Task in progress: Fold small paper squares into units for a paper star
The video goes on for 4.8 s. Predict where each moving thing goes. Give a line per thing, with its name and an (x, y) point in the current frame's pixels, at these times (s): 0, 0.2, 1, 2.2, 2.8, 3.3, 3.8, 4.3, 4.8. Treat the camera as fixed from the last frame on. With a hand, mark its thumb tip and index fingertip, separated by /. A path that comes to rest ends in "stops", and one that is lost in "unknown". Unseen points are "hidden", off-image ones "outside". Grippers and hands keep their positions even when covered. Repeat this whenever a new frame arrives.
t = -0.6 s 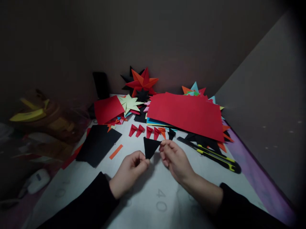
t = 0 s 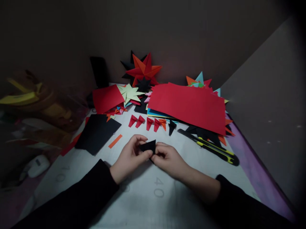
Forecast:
black folded paper piece: (149, 147) (148, 150) (149, 148) (154, 147) (150, 148) (150, 150) (148, 158) (151, 159) (154, 157)
left hand: (152, 152)/(147, 142) (151, 152)/(146, 140) (146, 148)/(139, 145) (148, 151)/(140, 155) (153, 155)/(148, 144) (149, 152)/(147, 140) (149, 151)/(149, 144) (150, 149)/(149, 144) (152, 152)/(152, 150)
right hand: (153, 155)/(160, 160) (154, 152)/(156, 155) (154, 150)/(149, 150) (155, 149)/(165, 148) (153, 152)/(161, 146) (150, 155)/(157, 145) (150, 161)/(154, 149) (153, 154)/(159, 146) (155, 148)/(161, 144)

